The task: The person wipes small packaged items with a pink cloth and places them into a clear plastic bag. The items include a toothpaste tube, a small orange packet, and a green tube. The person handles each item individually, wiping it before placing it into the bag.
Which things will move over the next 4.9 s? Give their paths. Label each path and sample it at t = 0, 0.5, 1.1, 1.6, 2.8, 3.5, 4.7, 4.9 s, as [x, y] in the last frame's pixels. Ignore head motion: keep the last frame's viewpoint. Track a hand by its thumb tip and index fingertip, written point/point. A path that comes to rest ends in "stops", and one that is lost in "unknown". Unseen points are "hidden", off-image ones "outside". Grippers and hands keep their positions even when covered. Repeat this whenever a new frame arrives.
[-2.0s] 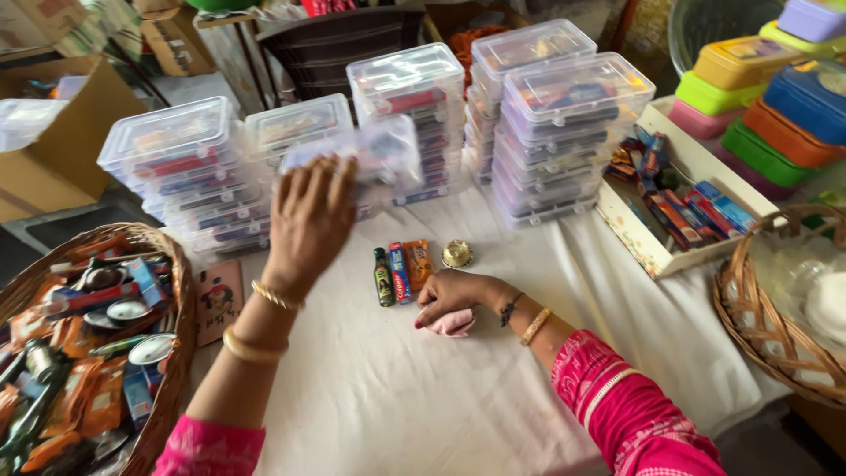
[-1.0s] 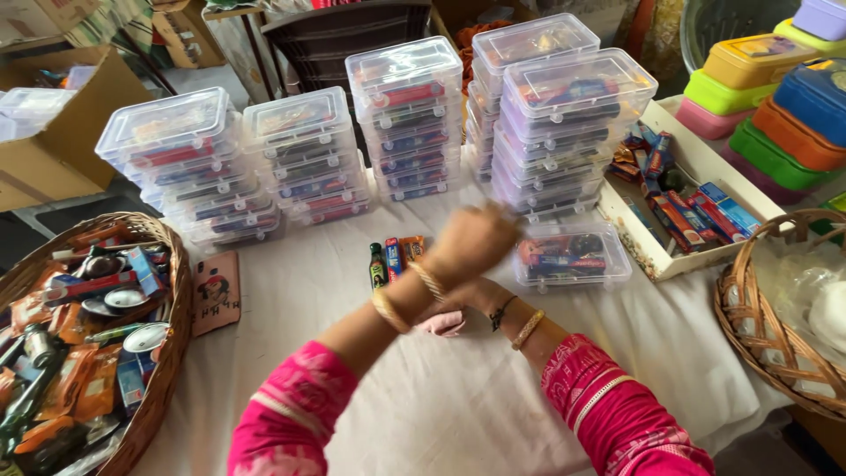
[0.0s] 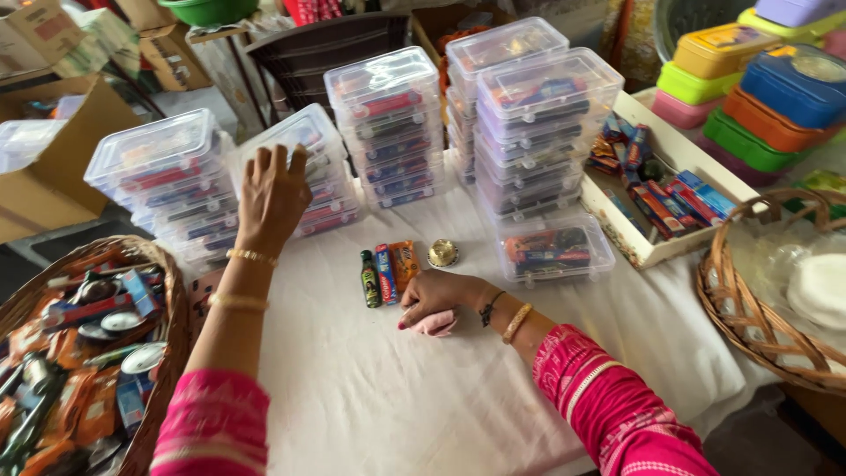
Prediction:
clear plastic box filled with toiletries: [555, 249] [555, 249] [555, 249] [555, 249] [551, 251] [678, 382] hidden hidden
clear plastic box filled with toiletries: [288, 148] [508, 227] [562, 229] [562, 229] [559, 216] [719, 356] hidden hidden
left hand: [296, 179]/[301, 146] [510, 258]/[530, 230] [505, 239]/[499, 220] [417, 278]/[412, 244] [433, 307]/[445, 297] [435, 311]/[438, 299] stops
right hand: [403, 327]/[428, 318] [406, 316]/[426, 310] [405, 310]/[420, 310] [410, 247]/[405, 249] [592, 229]/[594, 221] [799, 378]/[779, 333] [776, 397]/[782, 395] [819, 404]/[834, 405]

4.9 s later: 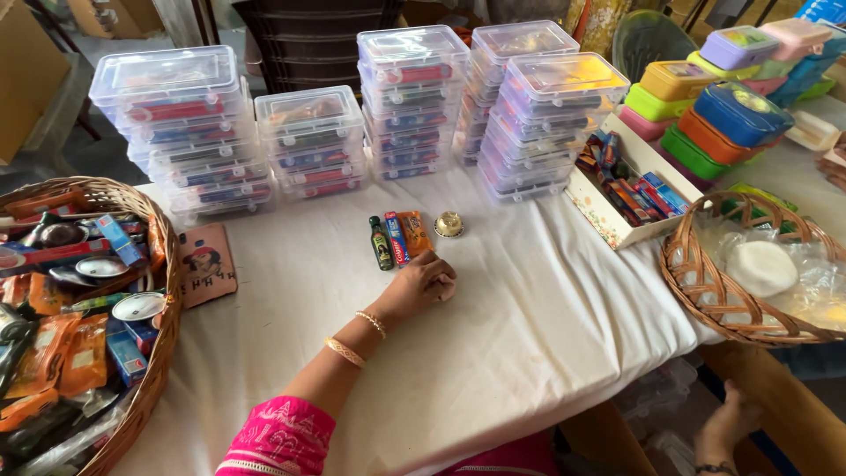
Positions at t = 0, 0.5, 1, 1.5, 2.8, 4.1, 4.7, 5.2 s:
left hand: [443, 287]/[449, 277] [446, 289]/[451, 277] [437, 285]/[443, 274] [437, 291]/[446, 279] [425, 286]/[441, 277] stops
right hand: [727, 378]/[735, 380] [660, 397]/[677, 386] [649, 388]/[667, 376] [692, 387]/[684, 382] [637, 385]/[646, 384] [623, 450]/[631, 428] [666, 434]/[672, 433] [625, 417]/[637, 401]

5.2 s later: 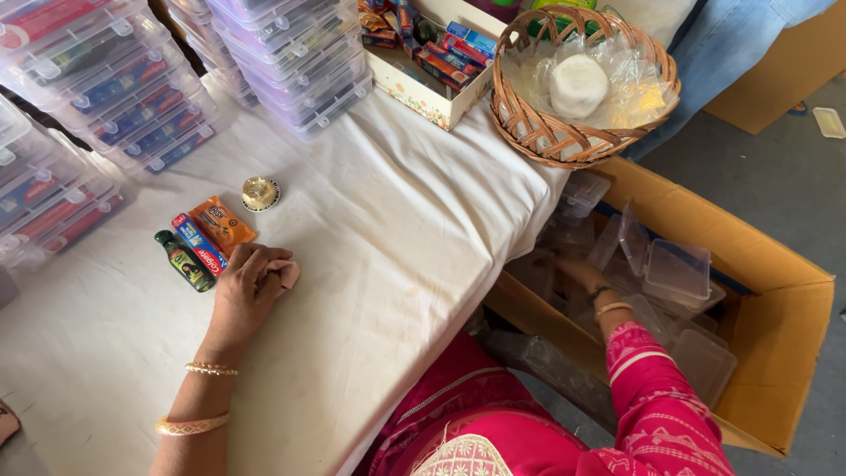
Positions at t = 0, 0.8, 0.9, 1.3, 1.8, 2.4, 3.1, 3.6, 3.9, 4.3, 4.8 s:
pink cloth: [286, 272] [287, 269] [290, 274] [291, 273] [299, 273] [300, 278] [350, 290] [383, 297] [385, 302] [375, 302] [372, 300]
left hand: [270, 274]/[284, 256] [272, 270]/[286, 252] [275, 273]/[288, 255] [279, 274]/[288, 255] [294, 275]/[292, 257] [296, 273]/[297, 261] [329, 277]/[326, 258] [280, 259]/[267, 226] [188, 188]/[156, 148] [296, 56]/outside [299, 43]/outside
right hand: [539, 263]/[543, 243] [758, 270]/[756, 266] [732, 255]/[752, 255] [596, 197]/[609, 191] [530, 214]/[519, 222] [525, 263]/[531, 279] [483, 258]/[449, 239] [373, 288]/[361, 278] [369, 294]/[367, 284] [363, 291]/[363, 287] [361, 291]/[359, 285]

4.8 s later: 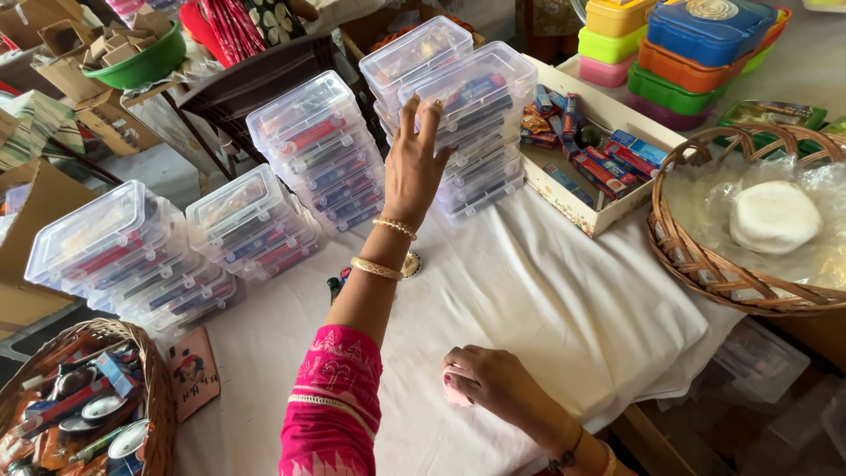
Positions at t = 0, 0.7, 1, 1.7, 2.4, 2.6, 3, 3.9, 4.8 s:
clear lilac box filled with toiletries: [467, 90] [527, 249] [524, 260] [524, 260] [524, 260] [524, 260] [522, 267] [766, 415] hidden
clear lilac box filled with toiletries: [471, 123] [471, 123] [471, 123] [498, 190] [795, 434] [781, 383] [766, 356] hidden hidden
pink cloth: [457, 389] [455, 386] [455, 389] [525, 339] outside outside [784, 412] outside outside
left hand: [452, 149]/[435, 105] [509, 294]/[508, 263] [489, 221]/[481, 179] [461, 249]/[453, 208] [491, 335]/[476, 279] [506, 332]/[488, 269] [505, 332]/[484, 269] [511, 406]/[518, 352] [257, 257]/[237, 234]
right hand: [449, 377]/[450, 369] [445, 373]/[450, 369] [444, 375]/[450, 374] [544, 294]/[521, 276] outside/[830, 362] outside/[836, 390] [788, 360]/[813, 368] [829, 381]/[815, 366] unknown

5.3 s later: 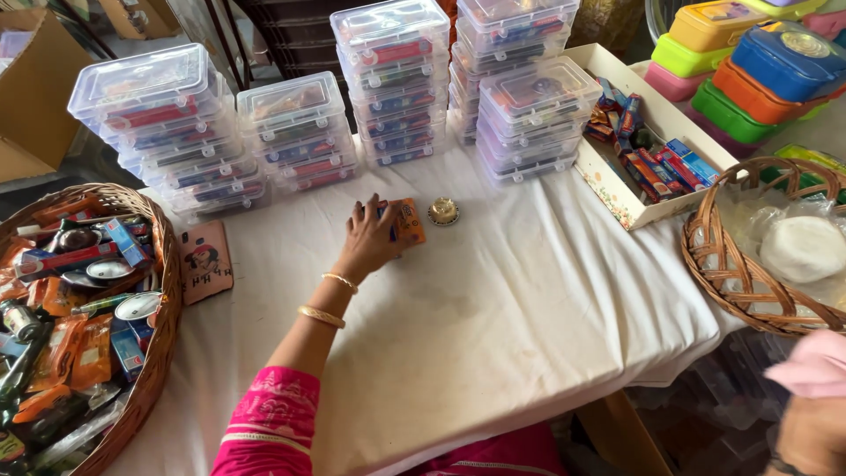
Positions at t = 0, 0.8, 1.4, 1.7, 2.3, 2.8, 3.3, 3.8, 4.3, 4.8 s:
pink cloth: [812, 366] [576, 258] [434, 192] [415, 200] [395, 185] [402, 227] [428, 199] [405, 206] [436, 245] [452, 194]
small green bottle: hidden hidden [392, 228] [389, 243] [409, 222] [387, 196] [368, 203] [381, 225] [369, 199] [369, 199]
small Colgate toothpaste pack: [389, 222] [389, 222] [389, 222] [389, 222] [389, 222] [389, 222] [389, 222] [393, 212] [397, 202] [395, 203]
small orange packet: [410, 223] [410, 223] [410, 223] [410, 223] [410, 223] [410, 223] [410, 223] [410, 223] [417, 267] [422, 217]
left hand: [416, 241]/[400, 202] [420, 251]/[396, 196] [402, 226]/[377, 205] [396, 222]/[376, 203] [394, 195]/[394, 190] [372, 186]/[371, 166] [354, 181]/[353, 167] [378, 209]/[369, 188] [408, 222]/[413, 202] [411, 231]/[410, 220]
right hand: [842, 345]/[829, 346] [400, 218]/[396, 194] [427, 183]/[419, 179] [410, 188]/[399, 185] [392, 195]/[376, 177] [388, 217]/[381, 210] [410, 185]/[411, 199] [395, 240]/[389, 221] [440, 273]/[421, 248] [444, 201]/[429, 193]

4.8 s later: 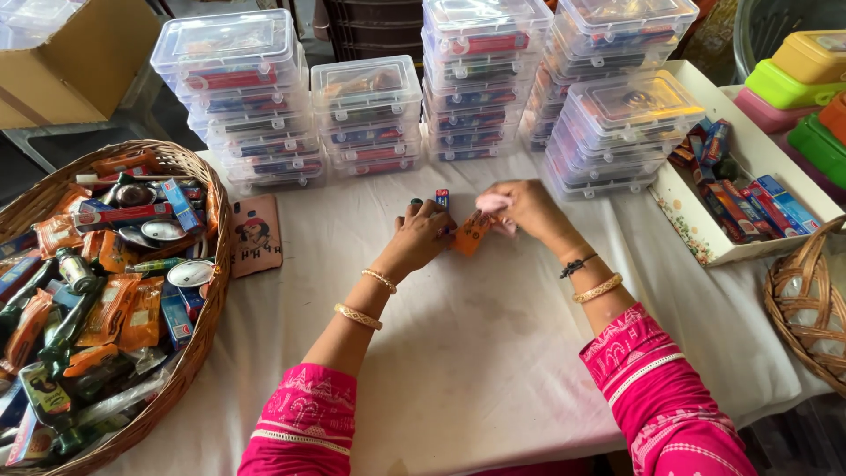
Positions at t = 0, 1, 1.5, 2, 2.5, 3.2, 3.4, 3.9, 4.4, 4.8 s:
pink cloth: [494, 206] [477, 205] [516, 182] [681, 213] [702, 223] [713, 221] stops
left hand: [452, 241]/[452, 230] [466, 258]/[450, 215] [468, 255]/[447, 207] [466, 252]/[448, 208] [464, 252]/[447, 207] [458, 248]/[450, 211] stops
right hand: [493, 216]/[479, 206] [484, 208]/[486, 196] [515, 175]/[518, 156] [677, 212]/[706, 213] [700, 225]/[737, 199] outside [730, 418]/[752, 405] [788, 468]/outside outside outside

